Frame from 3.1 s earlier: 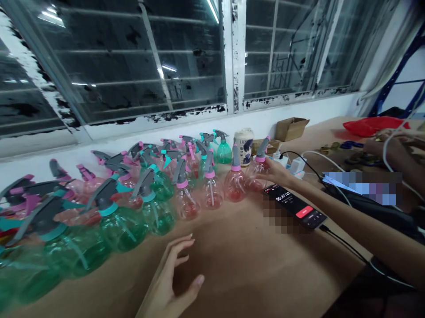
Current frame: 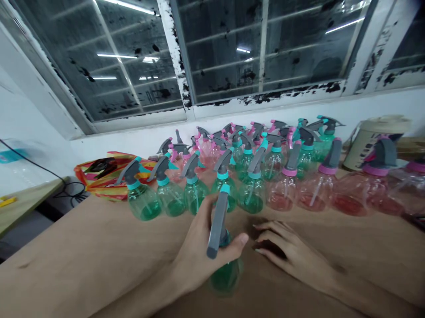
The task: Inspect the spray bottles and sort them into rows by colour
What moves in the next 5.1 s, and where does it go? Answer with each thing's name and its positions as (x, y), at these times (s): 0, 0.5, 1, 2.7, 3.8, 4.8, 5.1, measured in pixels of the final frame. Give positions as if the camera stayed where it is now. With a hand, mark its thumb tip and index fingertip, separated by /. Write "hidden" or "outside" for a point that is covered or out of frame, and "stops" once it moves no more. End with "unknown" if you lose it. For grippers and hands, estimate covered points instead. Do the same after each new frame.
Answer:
green spray bottle with grey trigger: (224, 258) (229, 244) (232, 241) stops
left hand: (239, 237)/(229, 199) (239, 219)/(247, 201) (240, 212)/(248, 199) (238, 219)/(250, 200) (237, 215)/(242, 211) (236, 215)/(238, 191) (237, 219)/(244, 204)
right hand: (263, 251)/(259, 247) (264, 248)/(255, 236) (266, 247)/(255, 233) (265, 248)/(254, 234) (265, 248)/(253, 232) (265, 249)/(253, 236) (265, 249)/(253, 235)

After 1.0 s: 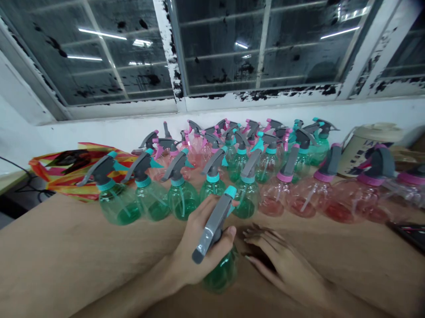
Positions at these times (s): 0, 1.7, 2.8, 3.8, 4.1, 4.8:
left hand: (230, 226)/(240, 210) (228, 233)/(242, 211) (227, 229)/(232, 224) (225, 228)/(229, 199) (226, 233)/(235, 215) unknown

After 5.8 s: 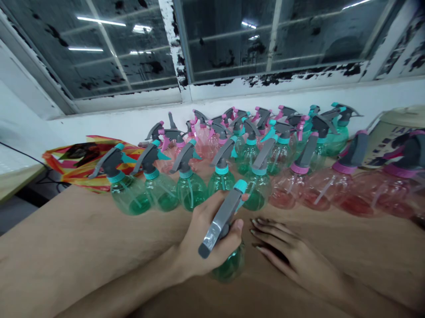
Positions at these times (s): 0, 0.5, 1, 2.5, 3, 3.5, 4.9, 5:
green spray bottle with grey trigger: (226, 253) (225, 255) (229, 257) (104, 200) (101, 194) (99, 186) stops
green spray bottle with grey trigger: (127, 191) (127, 191) (127, 191) (127, 191) (127, 191) (127, 191) (126, 203) (119, 219)
left hand: (239, 222)/(248, 204) (239, 224)/(246, 213) (253, 256)/(236, 197) (96, 192)/(100, 183) unknown

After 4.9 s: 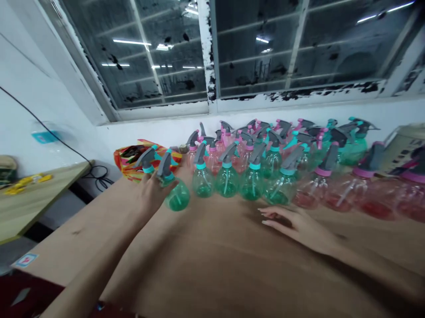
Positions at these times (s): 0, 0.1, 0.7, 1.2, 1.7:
green spray bottle with grey trigger: (175, 191) (173, 202) (240, 253) (258, 241) (283, 221)
left hand: (176, 181)/(168, 179) (174, 192)/(164, 190) (244, 234)/(235, 198) (265, 215)/(264, 191) (293, 201)/(303, 186)
right hand: (268, 222)/(261, 215) (278, 219)/(272, 216) (298, 210)/(290, 207) (307, 216)/(298, 215) (317, 235)/(303, 218)

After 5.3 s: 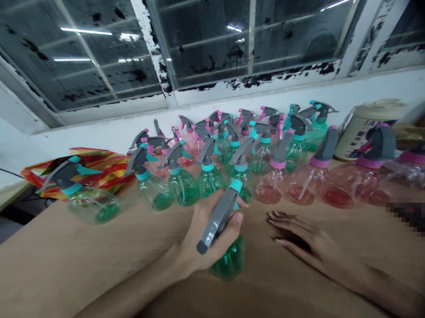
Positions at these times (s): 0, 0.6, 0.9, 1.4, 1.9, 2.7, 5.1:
green spray bottle with grey trigger: (226, 249) (226, 249) (226, 249) (226, 247) (227, 247) (227, 248) (103, 227)
left hand: (239, 214)/(243, 209) (240, 218)/(244, 204) (240, 217)/(245, 202) (239, 217)/(244, 206) (241, 217)/(245, 204) (240, 216)/(245, 202) (99, 216)/(96, 204)
right hand: (282, 242)/(269, 222) (284, 241)/(270, 223) (283, 242)/(271, 227) (284, 242)/(271, 229) stops

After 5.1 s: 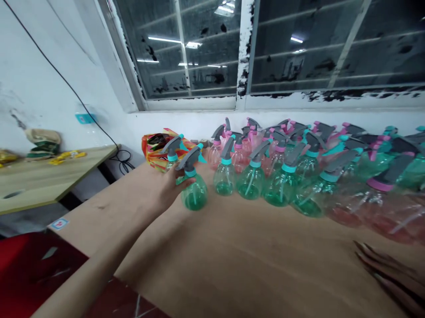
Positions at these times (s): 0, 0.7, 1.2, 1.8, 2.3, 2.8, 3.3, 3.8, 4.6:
green spray bottle with grey trigger: (193, 187) (201, 175) (199, 169) stops
green spray bottle with grey trigger: (224, 175) (224, 175) (224, 175) (223, 173) (244, 208) (319, 240) (324, 241) (322, 240) (320, 239)
left hand: (195, 178)/(190, 169) (200, 166)/(195, 159) (205, 189)/(204, 178) (233, 181)/(236, 170) (253, 222)/(262, 202) (356, 311)/(366, 258) (351, 252)/(323, 180) unknown

